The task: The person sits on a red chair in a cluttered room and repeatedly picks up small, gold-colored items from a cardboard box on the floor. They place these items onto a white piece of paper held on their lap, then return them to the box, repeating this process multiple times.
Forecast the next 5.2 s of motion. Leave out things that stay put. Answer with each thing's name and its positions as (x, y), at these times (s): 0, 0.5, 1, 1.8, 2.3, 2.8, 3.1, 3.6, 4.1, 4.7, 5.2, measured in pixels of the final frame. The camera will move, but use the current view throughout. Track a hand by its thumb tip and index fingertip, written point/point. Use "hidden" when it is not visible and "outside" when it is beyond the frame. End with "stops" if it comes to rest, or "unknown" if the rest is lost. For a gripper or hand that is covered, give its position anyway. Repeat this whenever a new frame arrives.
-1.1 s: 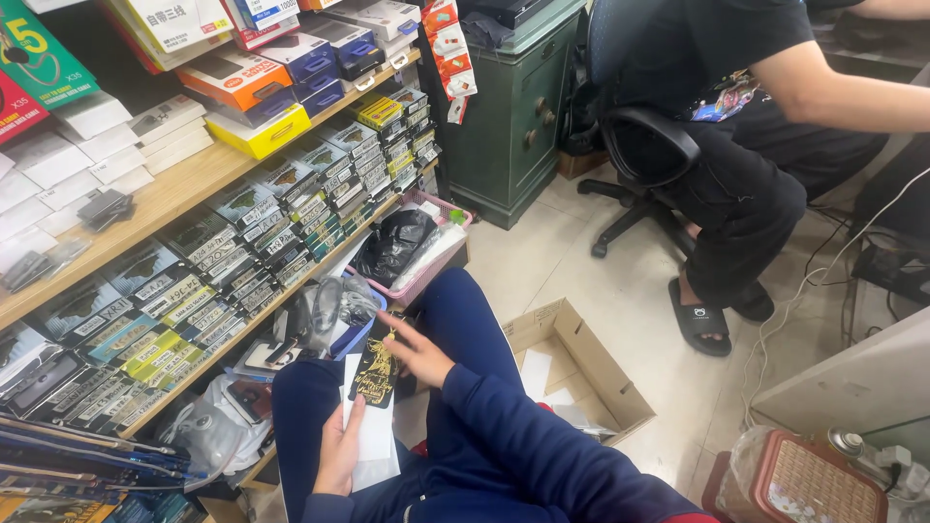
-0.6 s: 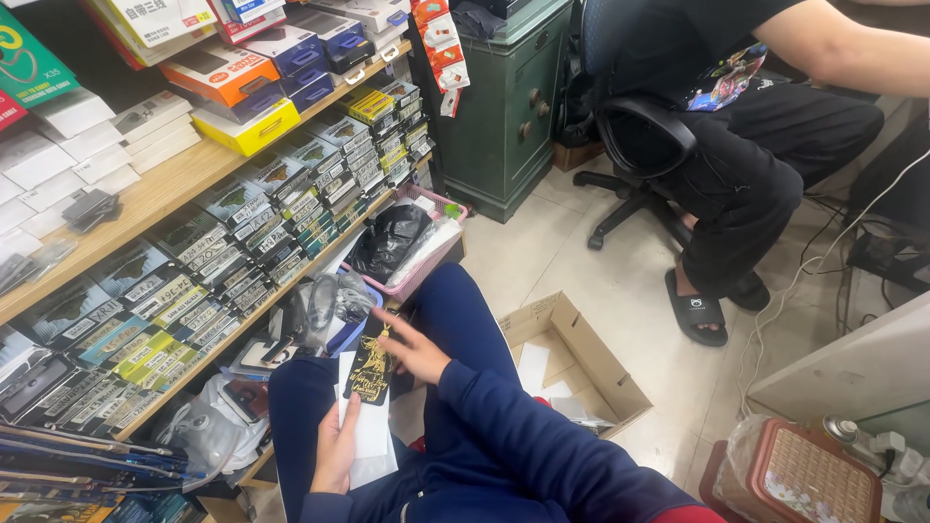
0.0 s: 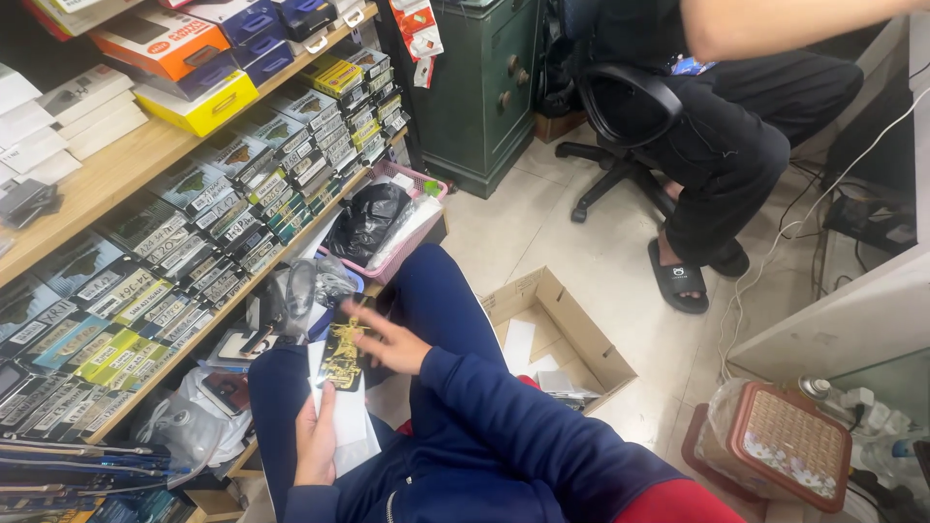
black card with gold design and white back: (344, 349) (333, 342) (356, 338) (358, 353) (348, 348) (333, 337) (354, 343) (355, 343) (347, 340) (327, 336) (354, 332)
left hand: (327, 385)/(340, 377) (320, 385)/(333, 376) (336, 385)/(349, 377) (339, 385)/(352, 380) (331, 382)/(343, 378) (318, 380)/(330, 375) (340, 379)/(346, 379) (343, 375)/(355, 378) (335, 376)/(343, 376) (320, 375)/(330, 372) (333, 381)/(343, 372)
right hand: (354, 341)/(343, 307) (350, 352)/(333, 345) (349, 371)/(326, 366) (359, 332)/(352, 299) (359, 329)/(348, 300) (350, 377)/(334, 382) (360, 329)/(353, 299) (358, 322)/(352, 288) (354, 323)/(347, 292) (342, 359)/(333, 353) (348, 376)/(324, 373)

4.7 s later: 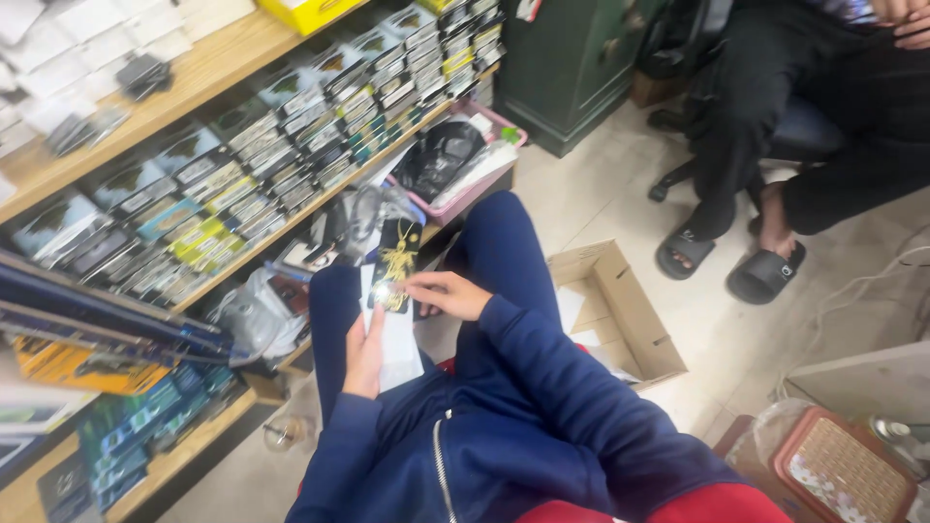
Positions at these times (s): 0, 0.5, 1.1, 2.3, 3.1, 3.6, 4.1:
black card with gold design and white back: (395, 266) (420, 267) (415, 275) (427, 254) (448, 256) (600, 302) hidden
white paper sleeve: (394, 346) (403, 350) (415, 352) (416, 331) (402, 335) (409, 336) (411, 338)
left hand: (383, 301)/(391, 300) (393, 310)/(402, 303) (411, 316)/(414, 305) (408, 307)/(415, 303) (385, 306)/(399, 301) (405, 309)/(423, 300) (404, 312)/(419, 304)
right hand: (406, 291)/(398, 284) (411, 308)/(387, 301) (420, 269)/(418, 271) (427, 263)/(432, 224) (480, 230)/(480, 209) (617, 306)/(621, 301) (601, 343)/(601, 348)

